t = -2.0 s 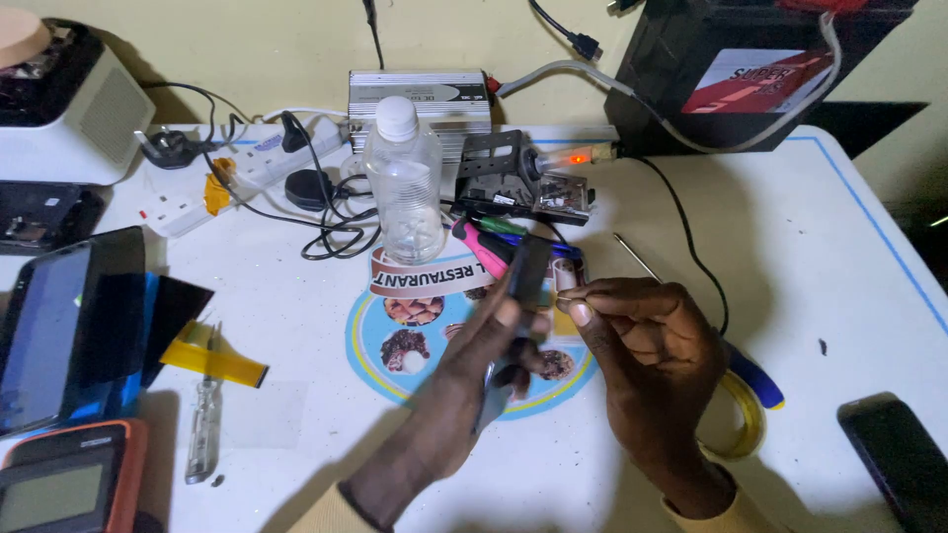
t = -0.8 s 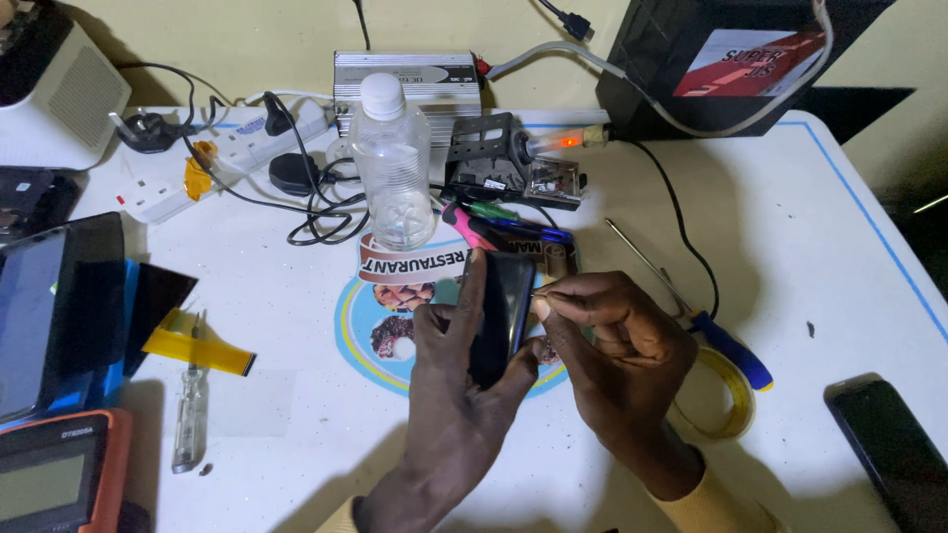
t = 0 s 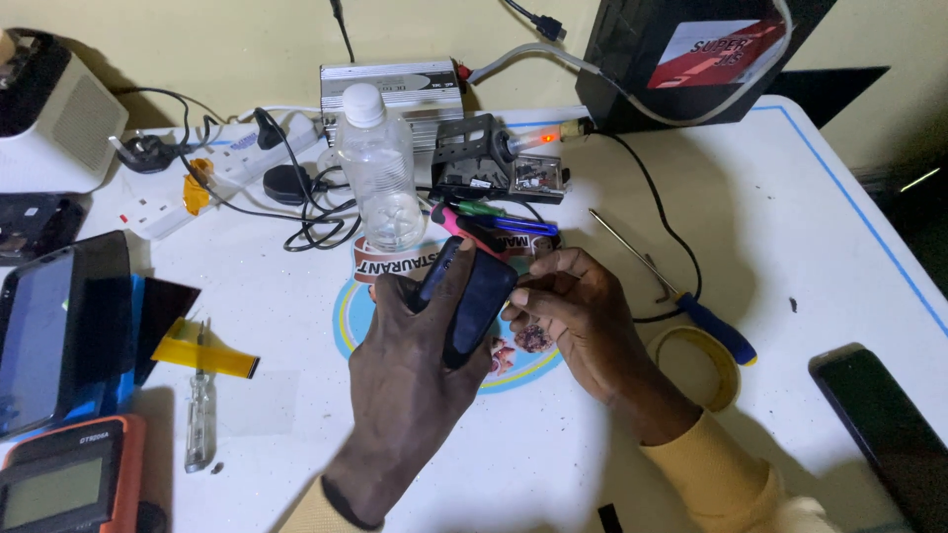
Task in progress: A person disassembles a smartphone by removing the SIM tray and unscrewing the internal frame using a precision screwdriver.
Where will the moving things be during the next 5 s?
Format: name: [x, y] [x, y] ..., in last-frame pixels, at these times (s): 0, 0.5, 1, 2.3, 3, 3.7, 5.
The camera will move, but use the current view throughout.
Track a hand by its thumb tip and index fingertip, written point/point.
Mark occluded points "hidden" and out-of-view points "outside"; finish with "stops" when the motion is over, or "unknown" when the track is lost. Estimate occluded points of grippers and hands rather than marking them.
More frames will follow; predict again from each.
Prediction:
black smartphone: [468, 302] [439, 304] [387, 286] [364, 306] [368, 308] [278, 286] [349, 298]
black SIM tray: hidden [487, 316] [454, 391] [454, 391] [454, 391] [433, 382] hidden
left hand: [491, 344]/[466, 244] [466, 343]/[440, 245] [412, 328]/[370, 224] [360, 283]/[375, 260] [372, 285]/[385, 250] [245, 258]/[293, 257] [309, 276]/[387, 262]
right hand: [519, 297]/[538, 277] [518, 323]/[518, 307] [505, 335]/[492, 330] [501, 347]/[505, 351] [507, 359]/[499, 360] [462, 390]/[462, 398] [648, 440]/[723, 450]

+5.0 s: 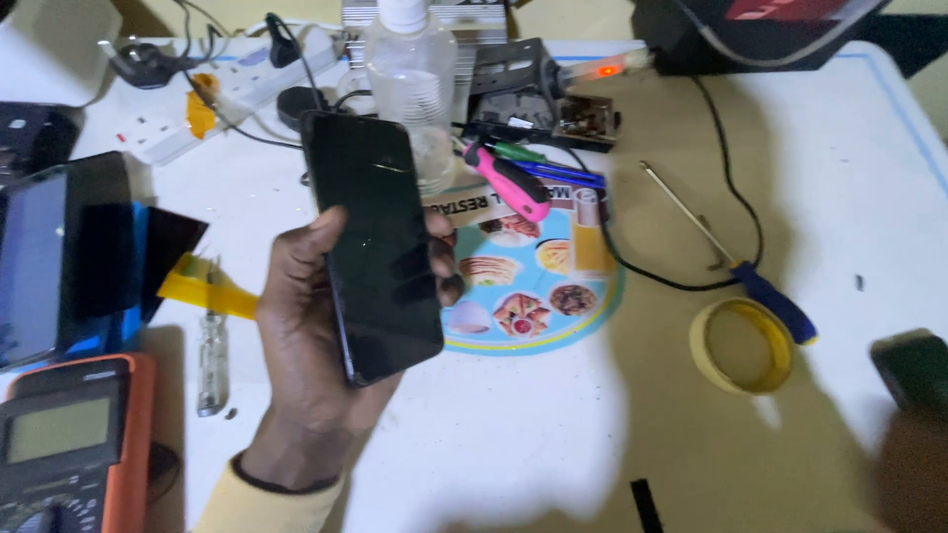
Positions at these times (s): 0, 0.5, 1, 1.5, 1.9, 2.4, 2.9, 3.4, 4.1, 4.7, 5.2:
black smartphone: [376, 247] [374, 248] [397, 256] [471, 297] [471, 303] [464, 297] [439, 287] [426, 283] [487, 314] [517, 331] [525, 305]
green precision screwdriver: [518, 152] [518, 152] [518, 152] [505, 152] [571, 146] [627, 247] [578, 342] [575, 333] [598, 304] hidden hidden
left hand: [331, 218]/[421, 207] [328, 219]/[417, 198] [361, 223]/[435, 218] [412, 239]/[534, 247] [445, 246]/[533, 238] [454, 244]/[464, 219] [480, 260]/[430, 207] [469, 263]/[396, 215] [548, 309]/[484, 230] [567, 340]/[522, 241] [538, 354]/[499, 201]

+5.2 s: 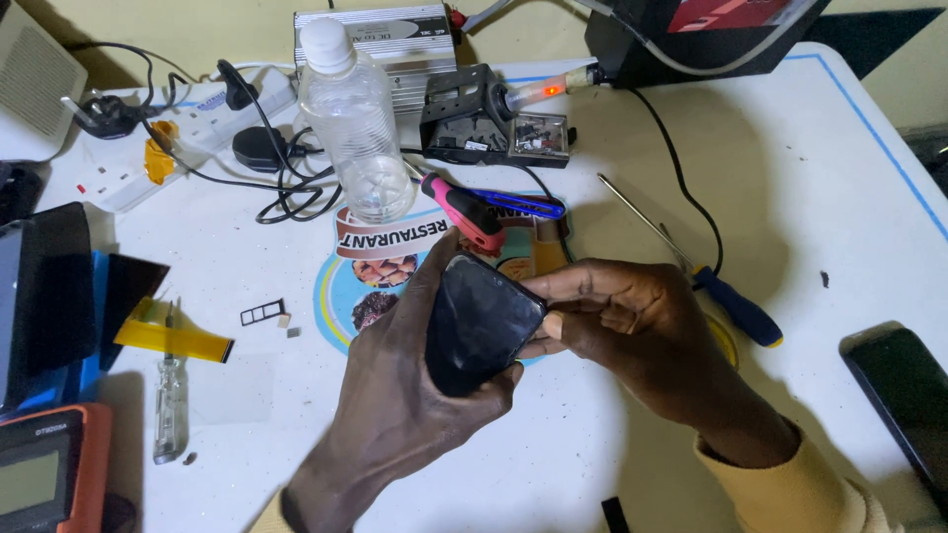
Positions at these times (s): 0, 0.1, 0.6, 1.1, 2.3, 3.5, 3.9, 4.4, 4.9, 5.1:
black smartphone: [478, 327] [478, 328] [498, 336] [473, 258] [442, 347] [469, 358] stops
left hand: [496, 376]/[446, 226] [498, 376]/[450, 226] [514, 385]/[467, 237] [428, 278]/[320, 216] [457, 321]/[413, 248] [522, 354]/[486, 282] [523, 354]/[487, 282] [518, 349]/[476, 277] [522, 349]/[482, 304] [509, 348]/[479, 300]
right hand: [547, 324]/[517, 294] [549, 324]/[522, 297] [567, 310]/[541, 300] [570, 272]/[577, 265] [528, 310]/[508, 291] [537, 309]/[570, 311] [538, 312]/[571, 318] [525, 321]/[549, 331] [513, 343]/[528, 325] [533, 320]/[550, 324]

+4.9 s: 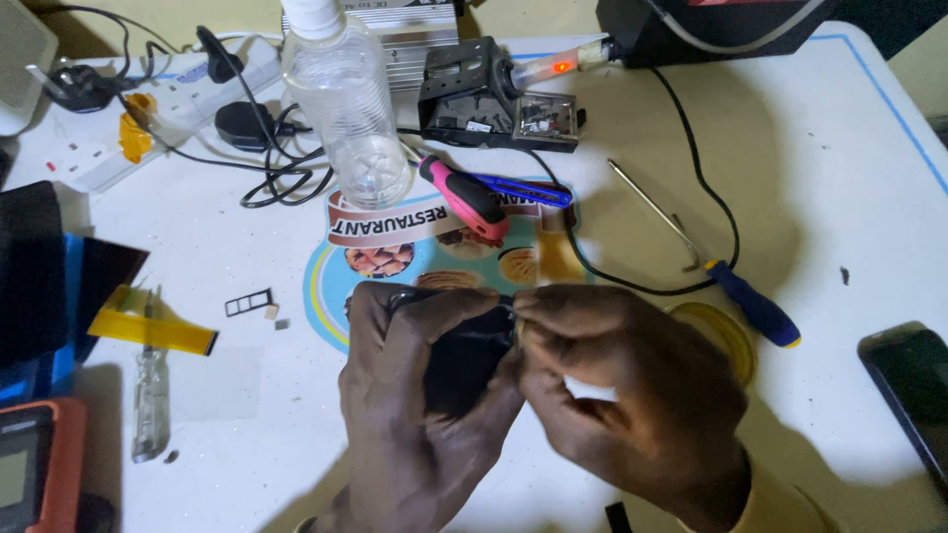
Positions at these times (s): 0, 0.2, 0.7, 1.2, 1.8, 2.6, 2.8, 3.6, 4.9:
black smartphone: [465, 367] [461, 363] [424, 366] [370, 360] [288, 380] [252, 461] [268, 451] [451, 275] [425, 408]
clear-handled tester screwdriver: [151, 385] [151, 385] [151, 385] [151, 385] hidden hidden [433, 240] [638, 246] [682, 316]
left hand: [523, 354]/[481, 303] [510, 351]/[477, 299] [467, 314]/[399, 260] [354, 266]/[311, 215] [197, 253]/[321, 192] [101, 430]/[329, 231] [160, 358]/[309, 211] [396, 270]/[344, 290] [480, 387]/[454, 279]
right hand: [514, 346]/[532, 329] [536, 321]/[556, 328] [498, 310]/[504, 306] [459, 331]/[459, 346] [291, 389]/[275, 402] [353, 421]/[290, 451] [452, 254]/[431, 224] [579, 259]/[586, 272] [588, 343]/[600, 328]

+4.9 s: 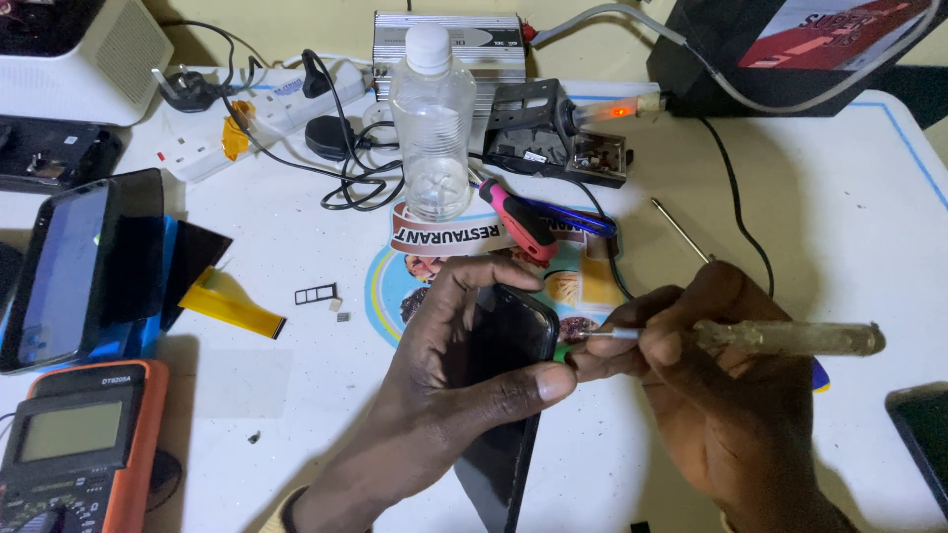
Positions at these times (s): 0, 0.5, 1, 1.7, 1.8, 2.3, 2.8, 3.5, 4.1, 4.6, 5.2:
black smartphone: [504, 392] [499, 378] [493, 363] [485, 366] [485, 369] [508, 366] [485, 390] [493, 396] [474, 374] [496, 349] [473, 352]
clear-handled tester screwdriver: [733, 338] [736, 367] [749, 406] [723, 405] [723, 423] [707, 425] [692, 432] [681, 406] [655, 408] [645, 381] [595, 447]
left hand: [558, 377]/[532, 286] [566, 388]/[537, 322] [569, 381]/[548, 325] [569, 359]/[539, 329] [566, 356]/[540, 325] [576, 348]/[562, 314] [550, 342]/[522, 305] [508, 315]/[482, 281] [503, 304]/[458, 268] [497, 273]/[467, 255] [492, 281]/[458, 266]
right hand: [654, 349]/[661, 340] [627, 367]/[659, 348] [608, 374]/[655, 378] [594, 365]/[660, 381] [589, 367]/[648, 401] [581, 357]/[633, 381] [596, 363]/[568, 336] [567, 384]/[606, 364] [547, 381]/[570, 366] [543, 346]/[571, 346] [517, 359]/[540, 358]

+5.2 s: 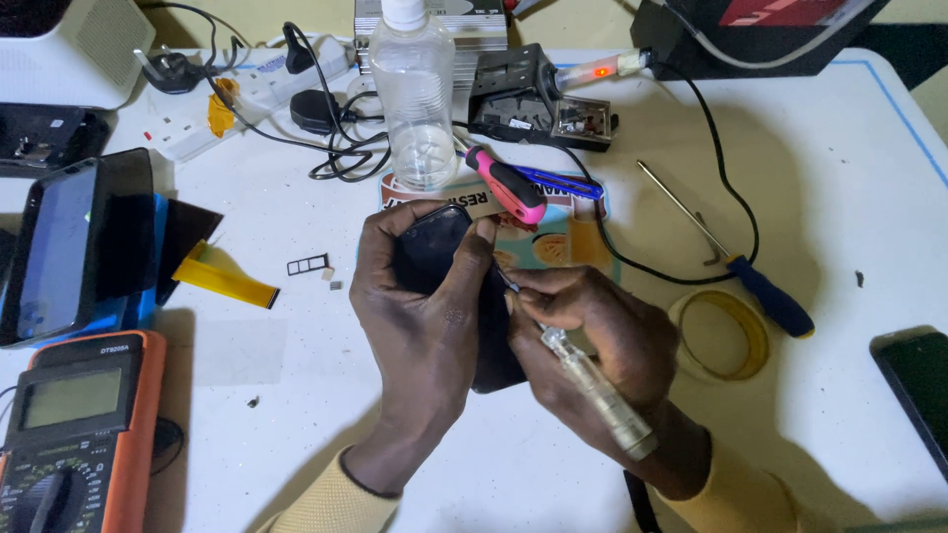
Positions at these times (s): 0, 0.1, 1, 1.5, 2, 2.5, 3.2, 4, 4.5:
black smartphone: [462, 299] [463, 299] [473, 310] [457, 301] [447, 301] [450, 297] [444, 292] [429, 282] [463, 303]
clear-handled tester screwdriver: [579, 370] [563, 381] [622, 322] [614, 335] [590, 401] [576, 402] [609, 349] [534, 422] [611, 337]
left hand: [477, 228]/[444, 216] [477, 228]/[443, 216] [472, 229]/[437, 224] [463, 229]/[427, 214] [462, 234]/[424, 225] [480, 238]/[433, 217] [469, 263]/[414, 207] [454, 250]/[403, 200] [493, 276]/[396, 209]
right hand: [505, 303]/[526, 298] [510, 300]/[523, 321] [521, 305]/[549, 298] [513, 319]/[550, 324] [510, 324]/[520, 332] [510, 316]/[528, 338] [506, 329]/[542, 326] [502, 326]/[517, 363] [516, 310]/[552, 316]

